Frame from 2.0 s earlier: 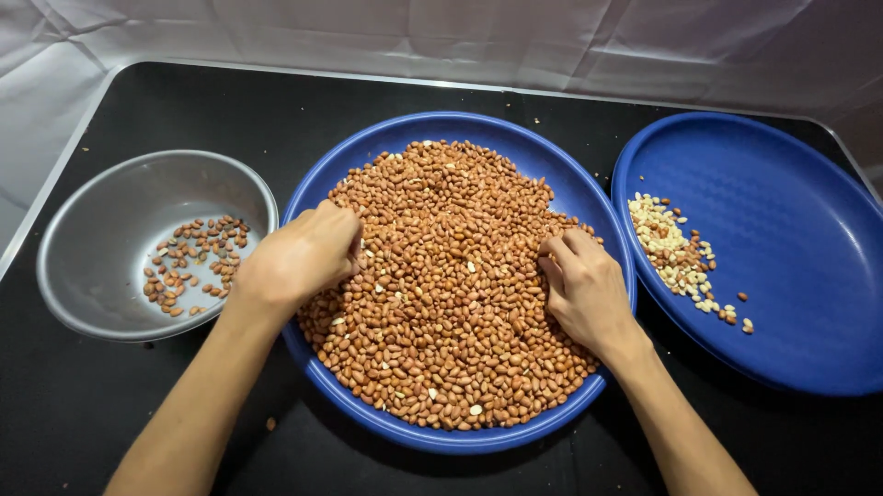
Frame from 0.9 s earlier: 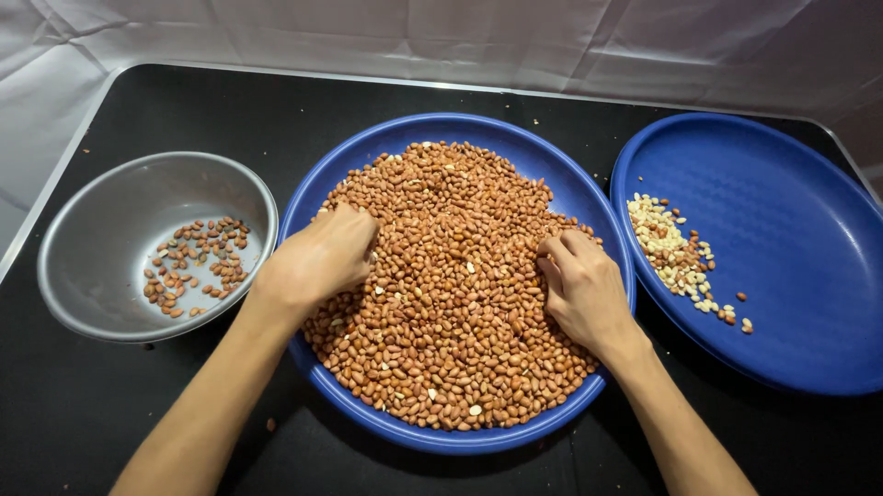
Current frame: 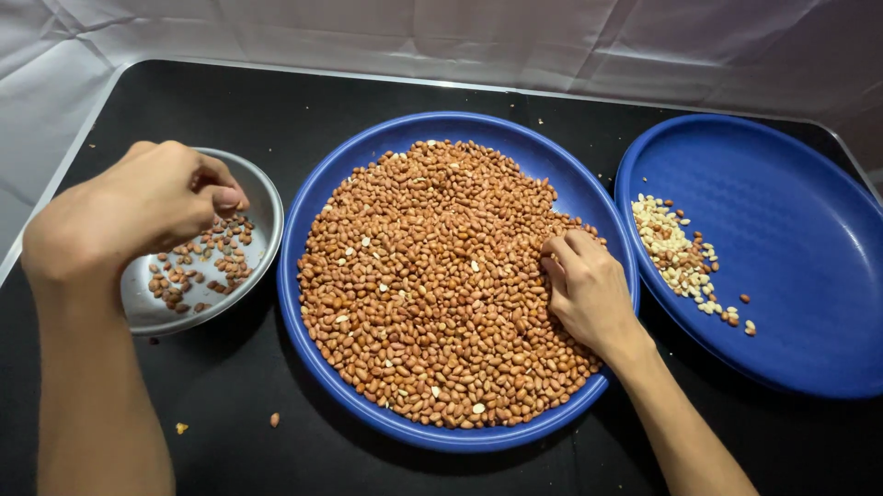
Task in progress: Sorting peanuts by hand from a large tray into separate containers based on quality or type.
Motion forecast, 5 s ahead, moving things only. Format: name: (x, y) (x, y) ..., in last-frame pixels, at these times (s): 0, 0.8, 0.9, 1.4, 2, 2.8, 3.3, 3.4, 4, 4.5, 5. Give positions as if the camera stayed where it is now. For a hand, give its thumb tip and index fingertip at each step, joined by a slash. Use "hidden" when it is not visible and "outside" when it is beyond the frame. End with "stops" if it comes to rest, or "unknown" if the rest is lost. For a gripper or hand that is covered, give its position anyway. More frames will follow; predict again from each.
pale split peanut: (349, 251) (349, 251) (349, 251) (349, 251) (349, 251) (349, 251) (349, 251) (349, 251) (344, 231) (340, 213) hidden
left hand: (181, 211)/(226, 231) (332, 238)/(344, 248) (359, 247)/(366, 240) (371, 244)/(376, 232) (383, 247)/(378, 243) (318, 205)/(317, 210) (245, 206)/(273, 225) (309, 228)/(319, 234) (356, 246)/(354, 244) (347, 236)/(349, 237) (256, 193)/(269, 195)

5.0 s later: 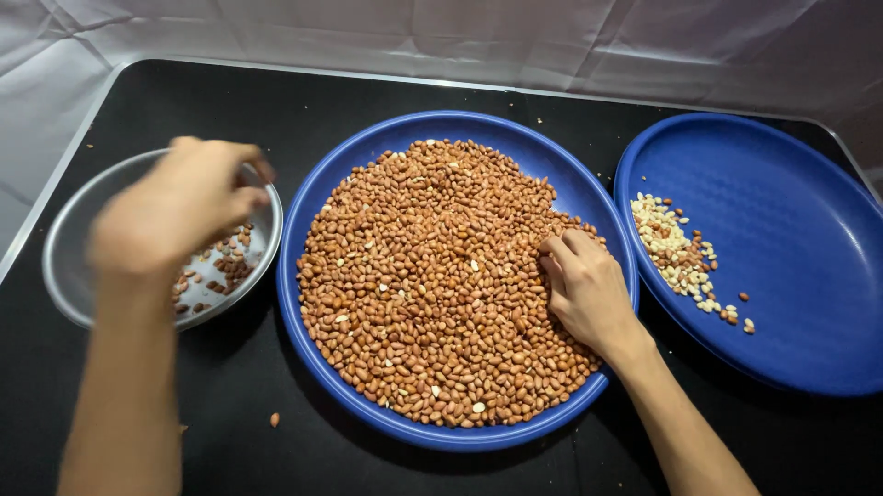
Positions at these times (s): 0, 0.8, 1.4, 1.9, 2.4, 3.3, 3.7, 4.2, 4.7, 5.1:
left hand: (256, 193)/(269, 195) (361, 229)/(383, 214) (372, 219)/(374, 216) (164, 207)/(215, 211) (328, 259)/(319, 261) (344, 259)/(338, 264) (343, 251)/(337, 260) (361, 244)/(374, 255) (420, 249)/(418, 246) (431, 252)/(425, 252)
right hand: (546, 262)/(544, 256) (543, 260)/(542, 258) (542, 260)/(542, 260) (546, 263)/(544, 257) (541, 260)/(541, 259) (542, 259)/(540, 258) (552, 253)/(544, 254) (668, 213)/(663, 208) (558, 296)/(560, 290) (548, 305)/(544, 302)

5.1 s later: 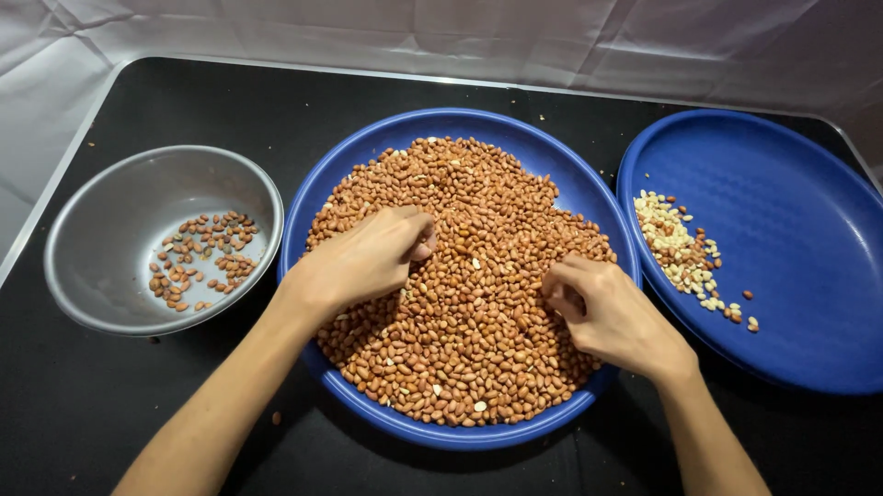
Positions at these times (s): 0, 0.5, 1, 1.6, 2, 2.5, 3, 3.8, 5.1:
peanut kernel: hidden (482, 281) (502, 293) hidden hidden hidden hidden hidden hidden
peanut kernel: hidden hidden hidden hidden hidden (502, 285) (503, 289) (676, 212) hidden
left hand: (432, 250)/(427, 250) (486, 283)/(494, 279) (500, 297)/(509, 285) (479, 265)/(488, 253) (461, 262)/(462, 266) (496, 282)/(504, 272) (493, 277)/(506, 273) (465, 264)/(446, 276) (471, 361)/(509, 332)
right hand: (551, 303)/(546, 300) (503, 299)/(494, 290) (506, 296)/(501, 298) (576, 252)/(573, 258) (686, 233)/(691, 224) (499, 296)/(501, 288) (507, 289)/(504, 290) (681, 219)/(680, 215) (530, 275)/(522, 270)

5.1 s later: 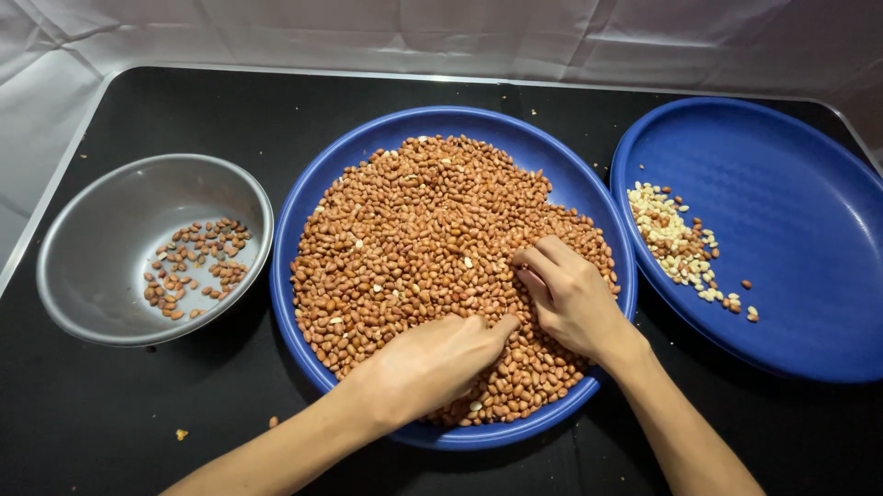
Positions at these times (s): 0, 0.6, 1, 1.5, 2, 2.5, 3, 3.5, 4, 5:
peanut kernel: hidden hidden hidden hidden hidden (476, 293) (499, 283) hidden hidden hidden
left hand: (465, 360)/(501, 330) (283, 247)/(320, 216) (323, 223)/(341, 225) (406, 271)/(438, 283) (444, 288)/(466, 287) (474, 295)/(491, 296) (501, 280)/(504, 283) (433, 272)/(456, 266) (433, 287)/(444, 279) (441, 290)/(442, 282)
right hand: (521, 272)/(513, 267) (520, 270)/(510, 268) (519, 270)/(511, 268) (519, 270)/(511, 269) (498, 303)/(481, 300) (476, 304)/(471, 293) (499, 292)/(494, 284) (504, 293)/(499, 289) (488, 309)/(480, 318) (560, 220)/(536, 201)

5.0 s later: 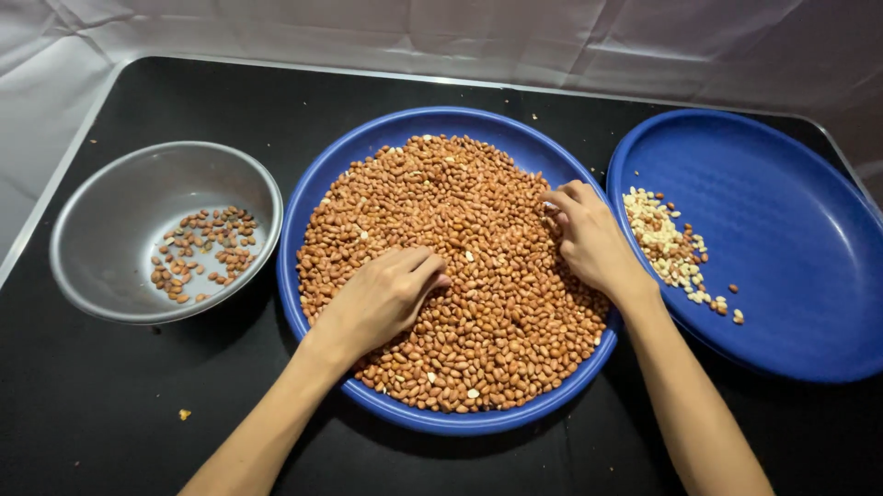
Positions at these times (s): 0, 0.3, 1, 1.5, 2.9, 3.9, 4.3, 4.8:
left hand: (444, 281)/(445, 274) (443, 280)/(446, 273) (443, 281)/(446, 271) (443, 279)/(441, 267) (394, 285)/(454, 259) (418, 284)/(462, 270) (420, 290)/(460, 277) (415, 282)/(457, 272)
right hand: (558, 220)/(536, 201) (545, 216)/(536, 203) (501, 261)/(477, 256) (518, 278)/(513, 257) (649, 230)/(643, 224) (515, 295)/(506, 293) (514, 294)/(505, 292) (536, 284)/(514, 282)

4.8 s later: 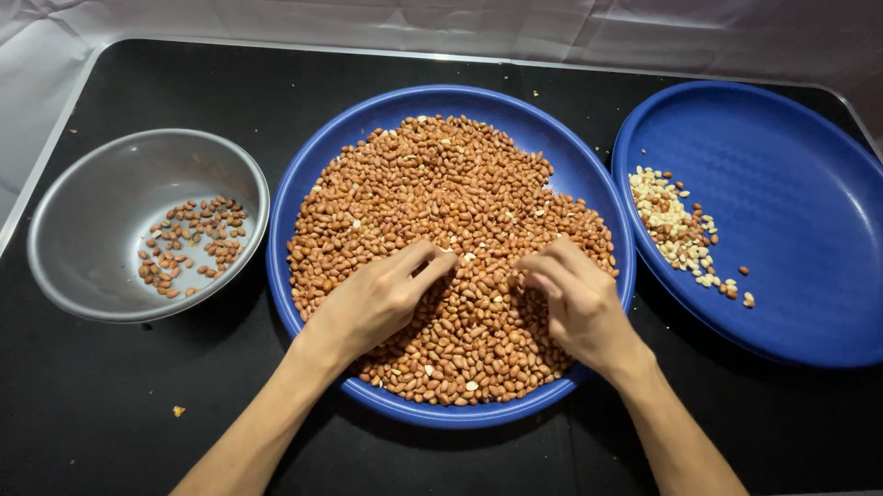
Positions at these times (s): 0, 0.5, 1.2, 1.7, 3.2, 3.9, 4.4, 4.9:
left hand: (409, 272)/(453, 261) (417, 272)/(457, 256) (472, 328)/(505, 310) (469, 318)/(481, 300) (362, 270)/(359, 265) (385, 300)/(379, 303) (386, 301)/(380, 303) (388, 276)/(377, 281)
right hand: (536, 272)/(513, 271) (695, 210)/(698, 179) (504, 316)/(495, 327) (514, 286)/(504, 294) (479, 337)/(459, 338) stops

